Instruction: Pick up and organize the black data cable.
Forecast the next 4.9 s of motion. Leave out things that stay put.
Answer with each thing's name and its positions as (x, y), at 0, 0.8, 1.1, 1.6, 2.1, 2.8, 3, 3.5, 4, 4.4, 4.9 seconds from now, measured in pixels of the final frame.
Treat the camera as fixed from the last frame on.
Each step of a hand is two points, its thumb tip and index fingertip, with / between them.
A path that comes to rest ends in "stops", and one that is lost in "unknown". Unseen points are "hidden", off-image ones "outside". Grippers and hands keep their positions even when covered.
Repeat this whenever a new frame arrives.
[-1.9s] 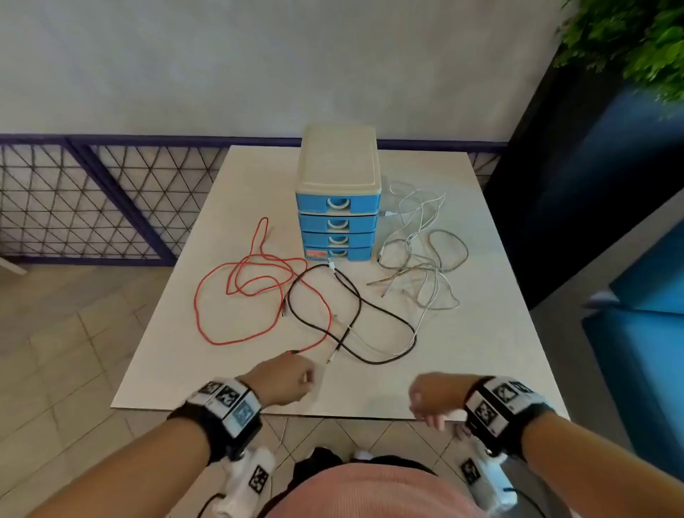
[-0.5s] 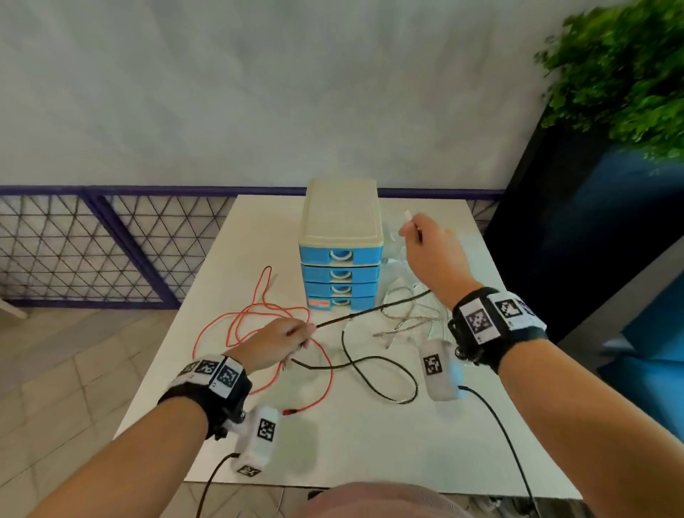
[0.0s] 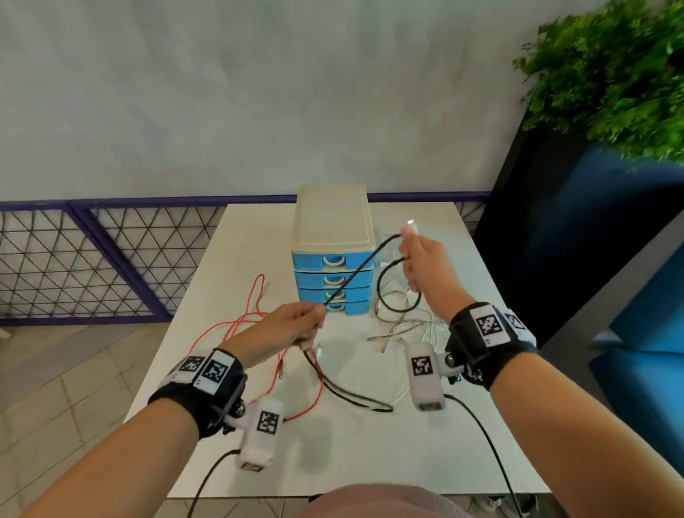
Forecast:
black data cable: (347, 283) (310, 233) (316, 237) (310, 329) (338, 328) (362, 301) (352, 300) (355, 257) (362, 225) (325, 192) (296, 213)
white data cable: (406, 368) (406, 368) (406, 368) (406, 368) (394, 322) (381, 301) (384, 309) (348, 314) (381, 201) (317, 192) (279, 203)
left hand: (327, 305)/(321, 327) (241, 190)/(257, 200) (228, 239)/(228, 237) (336, 382)/(346, 375) (378, 297)/(377, 292) (358, 319)/(350, 325) (329, 317)/(323, 335) (348, 261)/(348, 278) (294, 310)/(295, 326) (285, 174)/(298, 192) (211, 192)/(205, 200)
right hand: (407, 224)/(403, 252) (378, 256)/(378, 283) (369, 290)/(373, 314) (425, 280)/(408, 289) (388, 267)/(373, 283) (403, 193)/(398, 216) (437, 198)/(428, 219) (357, 258)/(363, 279) (471, 165)/(458, 183) (406, 223)/(401, 240) (369, 250)/(371, 266)

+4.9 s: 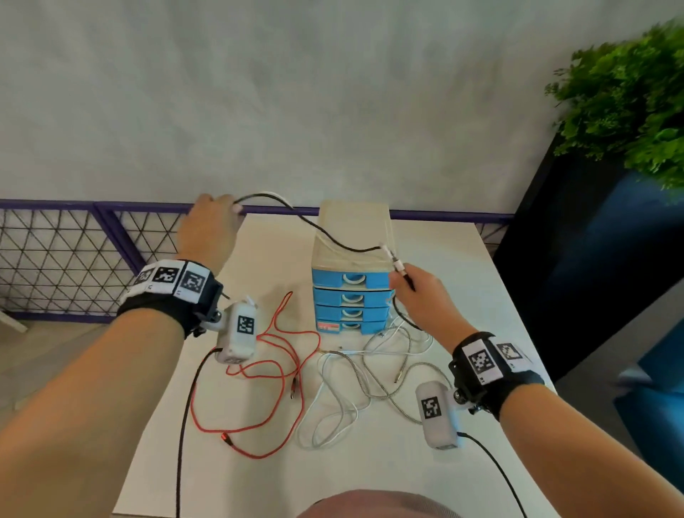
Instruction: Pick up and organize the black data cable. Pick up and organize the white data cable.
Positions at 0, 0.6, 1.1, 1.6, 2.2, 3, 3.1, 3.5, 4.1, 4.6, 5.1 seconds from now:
black data cable: (321, 230) (308, 320) (357, 334) (376, 351) (312, 318) (363, 346) (366, 341) (326, 319) (364, 304) (404, 310) (384, 331)
white data cable: (315, 224) (331, 257) (331, 261) (332, 250) (334, 248) (359, 284) (370, 285) (368, 321) (418, 313) (384, 313) (367, 295)
white data cable: (337, 401) (337, 401) (344, 395) (343, 375) (348, 383) (359, 338) (362, 339) (382, 331) (383, 332) (366, 359) (353, 343)
left hand: (239, 205)/(231, 212) (313, 367)/(300, 378) (361, 351)/(343, 354) (361, 326)/(350, 327) (314, 360)/(322, 369) (357, 271)/(369, 287) (371, 278)/(376, 304) (376, 331)/(369, 348) (341, 365)/(327, 374) (378, 310)/(378, 324) (363, 321)/(355, 348)
right hand: (394, 272)/(395, 289) (391, 268)/(383, 283) (364, 317)/(357, 319) (352, 311)/(368, 315) (365, 318)/(381, 325) (369, 257)/(349, 272) (378, 253)/(357, 271) (433, 222)/(423, 234) (534, 158)/(514, 177) (374, 326)/(393, 321) (411, 240)/(417, 259)

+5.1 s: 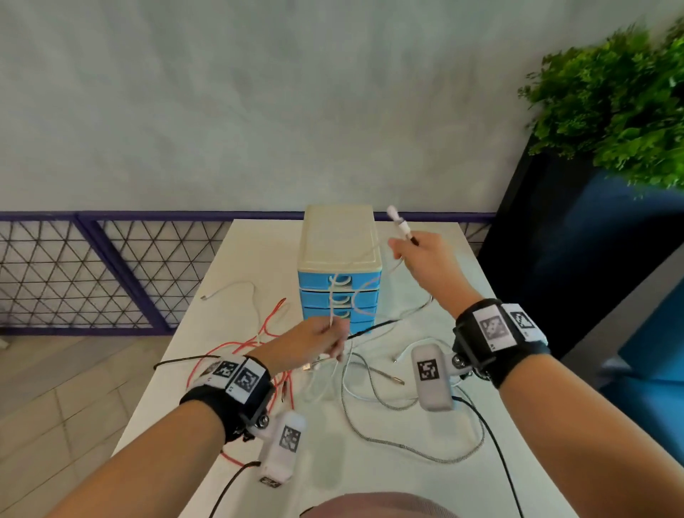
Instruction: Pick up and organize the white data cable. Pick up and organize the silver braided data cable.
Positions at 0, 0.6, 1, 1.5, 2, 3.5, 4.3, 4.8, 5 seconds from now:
black data cable: (369, 329) (330, 316) (331, 358) (335, 371) (333, 359) (339, 335) (364, 282) (371, 292) (377, 300)
white data cable: (347, 294) (367, 295) (311, 269) (317, 278) (336, 288) (327, 324) (330, 272) (383, 285) (389, 285)
white data cable: (337, 342) (347, 328) (335, 316) (329, 315) (355, 323) (382, 333) (376, 332) (390, 346) (396, 345)
silver braided data cable: (395, 417) (395, 417) (395, 417) (395, 417) (395, 417) (344, 401) (359, 394) (352, 339) (347, 346)
left hand: (348, 321)/(341, 347) (305, 381)/(295, 400) (212, 307)/(226, 316) (255, 364)/(252, 376) (295, 393)/(302, 375) (333, 305)/(346, 297) (368, 305)/(362, 304) (339, 331)/(354, 309) (324, 346)/(336, 326)
right hand: (392, 240)/(398, 258) (460, 199)/(461, 216) (352, 244)/(359, 264) (374, 240)/(360, 241) (389, 259)/(377, 262) (380, 234)/(367, 245) (369, 209)/(358, 222) (453, 166)/(436, 175) (496, 139)/(479, 148)

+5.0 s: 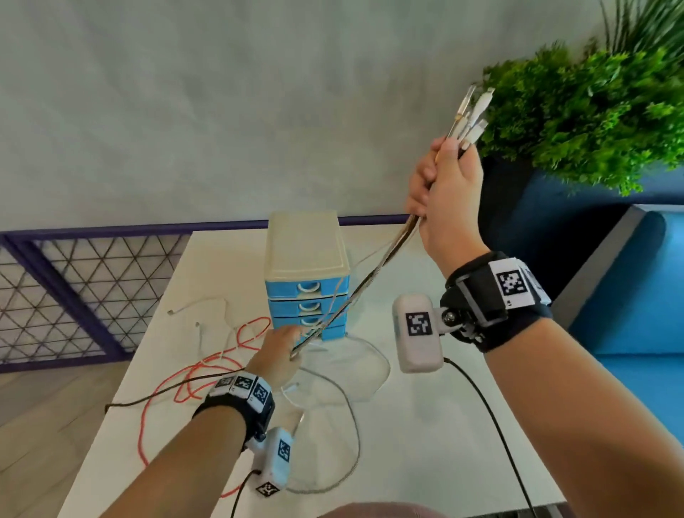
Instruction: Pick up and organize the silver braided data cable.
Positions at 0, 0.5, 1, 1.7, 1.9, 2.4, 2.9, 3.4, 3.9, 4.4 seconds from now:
black data cable: (347, 304) (336, 312) (310, 330) (350, 364) (357, 342) (333, 208) (350, 196) (360, 206) (355, 339) (307, 362)
white data cable: (358, 288) (368, 310) (357, 296) (352, 350) (345, 353) (328, 235) (339, 227) (350, 221) (336, 341) (310, 325)
white data cable: (369, 347) (353, 343) (343, 345) (358, 382) (352, 379) (340, 371) (348, 366) (372, 340) (290, 383) (299, 332)
silver braided data cable: (321, 352) (344, 359) (333, 367) (330, 400) (334, 403) (350, 257) (370, 233) (378, 226) (349, 377) (325, 378)
left hand: (297, 355)/(308, 334) (361, 247)/(360, 261) (375, 297)/(374, 296) (320, 310)/(328, 313) (325, 303)/(327, 303) (279, 339)/(278, 344) (253, 372)/(256, 347) (257, 398)/(251, 381) (248, 323)/(239, 321) (298, 288)/(306, 294)
right hand: (447, 145)/(433, 153) (401, 192)/(388, 200) (394, 185)/(380, 191) (317, 332)/(335, 317) (329, 306)/(351, 314) (363, 191)/(367, 212) (414, 157)/(409, 174) (427, 150)/(422, 167) (348, 275)/(367, 281) (286, 262)/(294, 281)

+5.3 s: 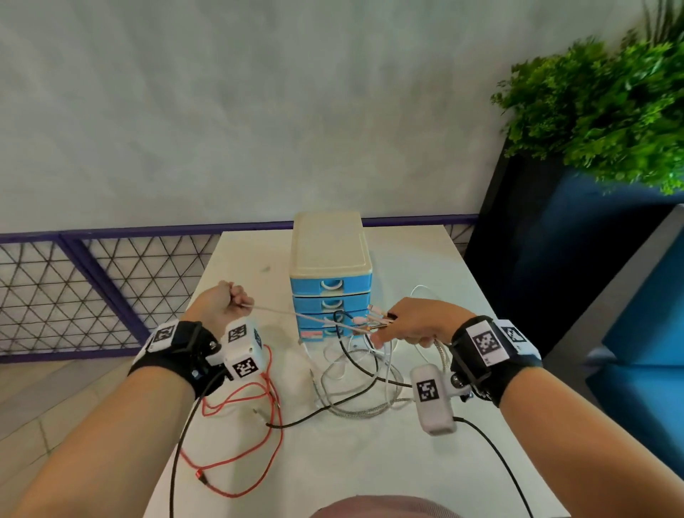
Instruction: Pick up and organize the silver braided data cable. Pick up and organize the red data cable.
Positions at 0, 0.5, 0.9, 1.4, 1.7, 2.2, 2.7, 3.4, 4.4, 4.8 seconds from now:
black data cable: (363, 374) (349, 392) (329, 388) (351, 367) (372, 358) (370, 380) (337, 385) (326, 368) (326, 342) (324, 320)
white data cable: (353, 336) (336, 328) (331, 349) (332, 316) (339, 313) (354, 325) (329, 320) (329, 324) (335, 324) (319, 327)
white data cable: (321, 320) (325, 323) (331, 354) (345, 348) (350, 346) (365, 358) (342, 351) (330, 334) (330, 336) (315, 343)
silver braided data cable: (363, 406) (360, 402) (342, 392) (353, 403) (367, 401) (368, 402) (350, 389) (330, 362) (336, 340) (314, 331)
red data cable: (240, 417) (240, 417) (240, 417) (240, 417) (240, 417) (240, 417) (261, 371) (287, 385) (273, 384) (239, 317)
left hand: (227, 288)/(231, 288) (308, 266)/(318, 266) (341, 295)/(338, 301) (284, 383)/(290, 388) (243, 408)/(254, 410) (283, 395)/(286, 390) (296, 261)/(299, 256) (347, 266)/(351, 322) (303, 390)/(277, 403) (218, 321)/(217, 330)
right hand: (373, 346)/(392, 338) (372, 265)/(365, 277) (327, 266)/(320, 286) (418, 210)/(409, 217) (421, 204)/(413, 213) (382, 274)/(380, 290) (356, 256)/(346, 265) (344, 207)/(332, 222) (411, 193)/(401, 206) (381, 217)/(377, 234)

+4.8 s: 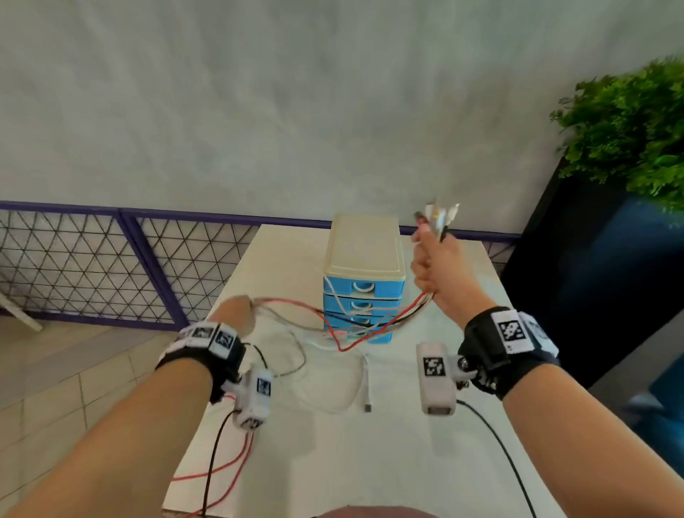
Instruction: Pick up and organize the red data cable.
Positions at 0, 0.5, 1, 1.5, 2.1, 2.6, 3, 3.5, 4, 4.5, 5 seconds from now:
black data cable: (353, 320) (339, 317) (343, 377) (347, 379) (344, 371) (340, 370) (373, 335) (387, 360) (390, 351) (391, 354) (401, 333)
white data cable: (347, 326) (341, 306) (339, 340) (370, 358) (361, 349) (357, 357) (378, 331) (389, 360) (392, 357) (393, 362) (406, 342)
white data cable: (342, 342) (328, 317) (343, 361) (369, 368) (360, 359) (355, 362) (378, 331) (389, 360) (392, 357) (393, 362) (406, 342)
silver braided data cable: (342, 329) (339, 327) (374, 384) (378, 385) (368, 370) (354, 367) (378, 333) (389, 363) (394, 362) (396, 368) (411, 350)
red data cable: (278, 304) (297, 319) (342, 389) (349, 382) (331, 365) (316, 372) (331, 385) (390, 346) (392, 343) (399, 360) (405, 336)
left hand: (252, 308)/(249, 316) (269, 276)/(292, 252) (379, 272)/(374, 253) (376, 275)/(383, 273) (357, 260)/(369, 281) (386, 301)/(382, 340) (370, 325)/(357, 355) (383, 338)/(364, 351) (393, 353)/(370, 305) (402, 366)/(371, 313) (370, 308)/(361, 292)
right hand: (424, 224)/(417, 241) (376, 264)/(372, 284) (367, 290)/(362, 304) (357, 304)/(363, 315) (355, 271)/(354, 290) (382, 248)/(372, 263) (436, 249)/(427, 258) (372, 287)/(367, 302) (368, 296)/(352, 306) (359, 341)/(351, 341) (370, 321)/(358, 312)

